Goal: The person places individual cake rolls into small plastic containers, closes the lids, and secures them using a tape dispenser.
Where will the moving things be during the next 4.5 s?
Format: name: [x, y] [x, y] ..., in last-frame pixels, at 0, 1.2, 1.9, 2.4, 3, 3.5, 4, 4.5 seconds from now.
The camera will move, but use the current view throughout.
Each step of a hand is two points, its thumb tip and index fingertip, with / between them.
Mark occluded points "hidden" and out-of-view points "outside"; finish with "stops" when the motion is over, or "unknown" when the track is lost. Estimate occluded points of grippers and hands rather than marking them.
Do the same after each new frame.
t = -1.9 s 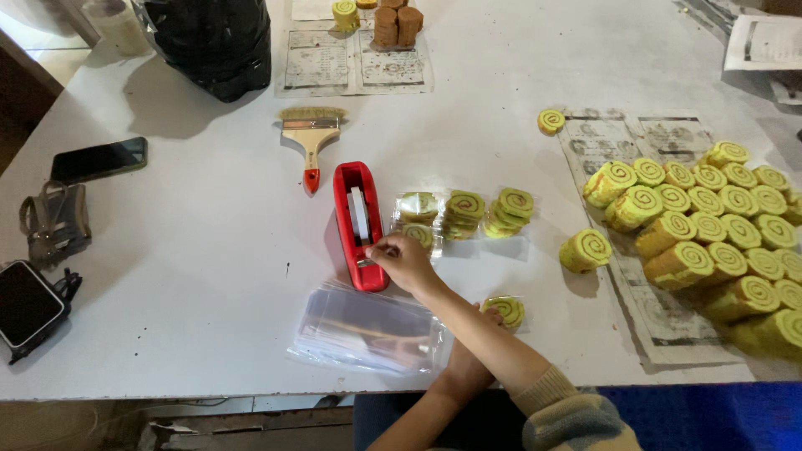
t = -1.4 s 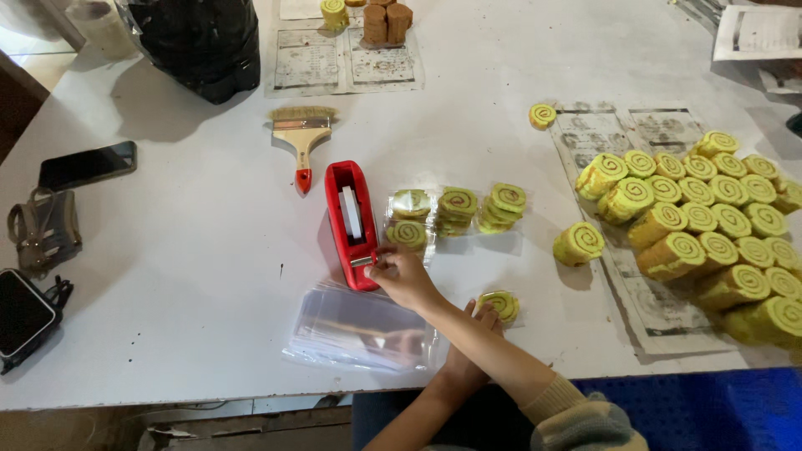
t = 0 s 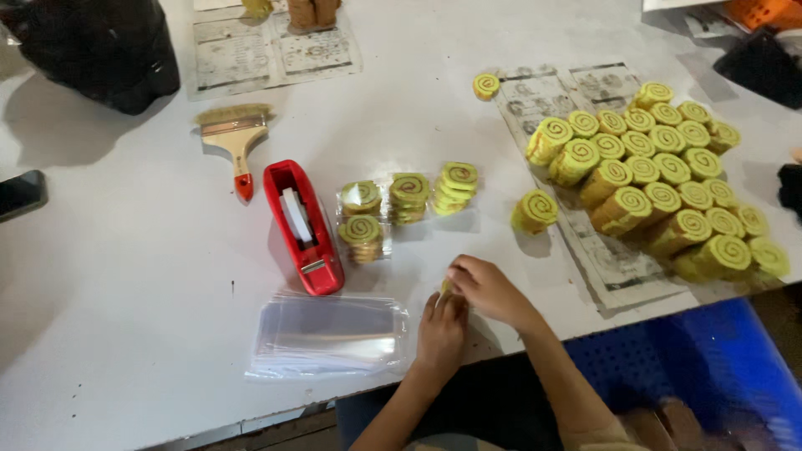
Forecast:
wrapped green cake roll slice: [447, 288] [463, 285] [460, 285] [463, 287] [469, 298] [474, 300] [473, 309] [420, 244]
right hand: [450, 272]/[453, 286] [474, 297]/[489, 319] [478, 310]/[475, 309] [473, 306]/[472, 310] [471, 303]/[475, 310] [502, 303]/[497, 279] [478, 319]/[473, 299] [443, 241]/[434, 241]

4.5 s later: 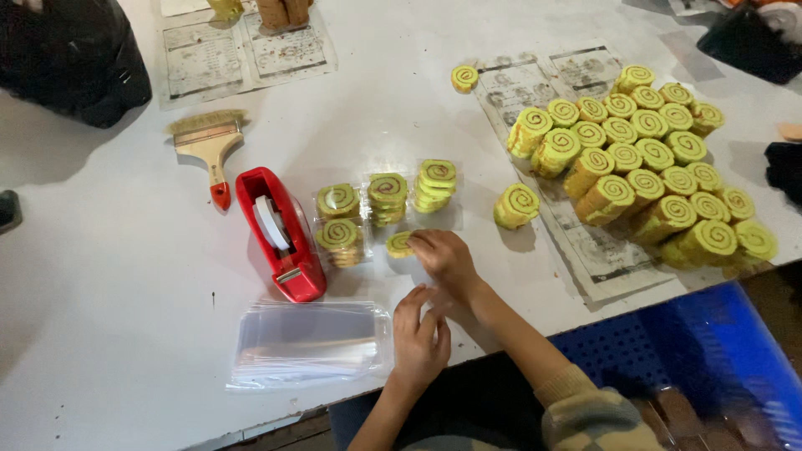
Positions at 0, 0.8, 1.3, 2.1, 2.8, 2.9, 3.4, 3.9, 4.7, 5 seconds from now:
green spiral cake roll slice: [521, 200] [521, 200] [521, 200] [521, 200] [517, 204] [516, 204] [464, 291] [462, 293] stops
clear plastic wrapper: hidden [319, 335] [332, 317] [451, 300] [454, 304] [454, 304] [455, 304] [459, 300] [460, 287] [460, 287]
left hand: [435, 317]/[445, 309] [311, 342]/[302, 323] [294, 352]/[269, 329] [463, 339]/[460, 316] [469, 343]/[463, 319] [472, 346]/[466, 323] [464, 347]/[464, 336] [464, 327]/[463, 320] [445, 291]/[438, 268] [438, 284]/[437, 290]
right hand: [421, 241]/[412, 242] [344, 329]/[353, 302] [380, 298]/[358, 279] [505, 267]/[516, 261] [518, 218]/[523, 177] [517, 220]/[521, 184] [474, 307]/[455, 274] [476, 298]/[465, 273] [462, 338]/[462, 305] [458, 334]/[461, 298]

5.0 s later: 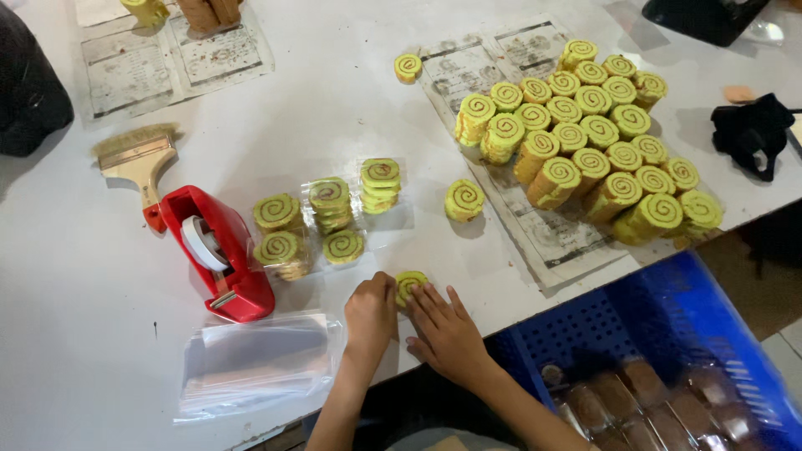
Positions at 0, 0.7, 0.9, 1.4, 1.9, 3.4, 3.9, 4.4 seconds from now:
green spiral cake roll slice: [410, 288] [413, 282] [415, 281] [409, 283] [409, 288] [395, 293] stops
clear plastic wrapper: [409, 287] [412, 277] [415, 279] [408, 283] [408, 287] [387, 298] stops
left hand: [389, 286]/[388, 291] [394, 263]/[399, 256] [405, 278]/[407, 282] [411, 303]/[413, 293] [407, 313]/[411, 299] [386, 333]/[390, 311] stops
right hand: [407, 337]/[408, 299] [410, 332]/[404, 295] [412, 328]/[409, 295] [414, 327]/[415, 293] [427, 313]/[421, 296] [212, 291]/[221, 288] [230, 307]/[241, 311] [243, 304]/[254, 309]

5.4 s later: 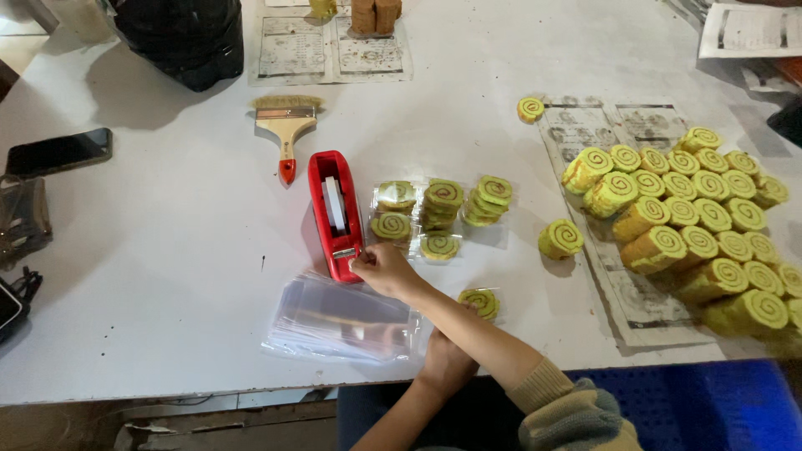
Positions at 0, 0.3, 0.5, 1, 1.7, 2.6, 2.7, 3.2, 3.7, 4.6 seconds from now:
green spiral cake roll slice: [479, 304] [480, 304] [478, 303] [479, 304] [461, 304] [480, 305] [481, 304] [480, 305] [481, 306] [492, 319]
clear plastic wrapper: [479, 304] [480, 304] [478, 303] [479, 304] hidden [480, 305] [481, 304] [480, 305] [481, 306] [492, 319]
left hand: [468, 340]/[471, 328] [469, 343]/[472, 332] [469, 343]/[472, 332] [467, 344]/[468, 336] [469, 334]/[479, 320] [475, 328]/[484, 316] [475, 331]/[483, 317] [480, 332]/[484, 318] [478, 325]/[485, 319] [487, 326]/[485, 315]
right hand: [356, 270]/[362, 277] [356, 268]/[361, 274] [354, 268]/[357, 276] [353, 264]/[360, 269] [456, 287]/[458, 297] [490, 313]/[503, 331] [488, 312]/[504, 339] [495, 317]/[507, 348] [498, 330]/[497, 343] [497, 323]/[495, 329]

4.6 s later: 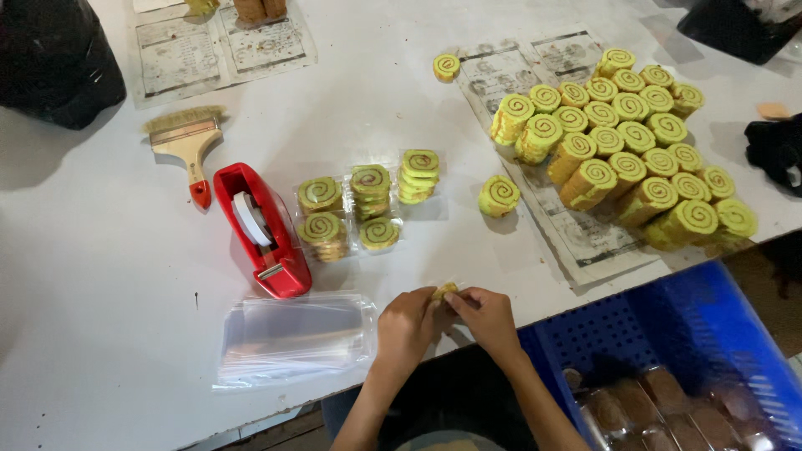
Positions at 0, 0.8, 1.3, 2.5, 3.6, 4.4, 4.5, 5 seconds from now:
green spiral cake roll slice: [444, 292] [401, 228] [375, 230] stops
green spiral cake roll slice: [501, 192] [501, 192] [501, 192] [501, 192] [500, 189] [453, 275] stops
clear plastic wrapper: [444, 292] [401, 228] [375, 230] stops
clear plastic wrapper: hidden hidden hidden [404, 268] [444, 283] [442, 286] [444, 286] [450, 279]
left hand: [436, 302]/[433, 291] [360, 296]/[356, 275] [284, 330]/[283, 312] [258, 321]/[245, 310] [461, 323]/[450, 304] [459, 319]/[452, 311] [463, 315]/[452, 310] [461, 293]/[439, 278]
right hand: [446, 296]/[447, 301] [418, 229]/[411, 230] [388, 256]/[378, 234] [445, 266]/[442, 272] [490, 207]/[508, 167] [459, 293]/[436, 261] [459, 296]/[438, 259] [469, 281]/[468, 276]

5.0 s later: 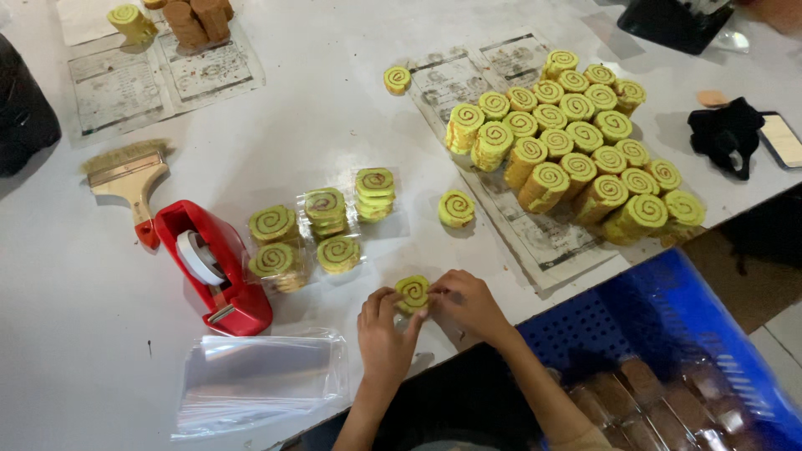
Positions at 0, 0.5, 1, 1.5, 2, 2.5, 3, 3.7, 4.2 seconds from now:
clear plastic wrapper: [412, 298] [413, 288] [414, 282] [418, 281] [412, 288] [413, 288] [403, 293] stops
left hand: [424, 312]/[401, 298] [401, 295]/[398, 290] [402, 282]/[393, 243] [397, 273]/[406, 264] [415, 301]/[416, 298] [417, 306]/[419, 303] [410, 326]/[413, 305] [372, 353]/[368, 333] [383, 349]/[380, 327]
right hand: [431, 298]/[430, 293] [412, 324]/[407, 297] [414, 325]/[406, 300] [415, 322]/[408, 299] [427, 319]/[416, 290] [429, 308]/[424, 299] [406, 301]/[395, 291] [216, 295]/[227, 298] [218, 301]/[222, 308]

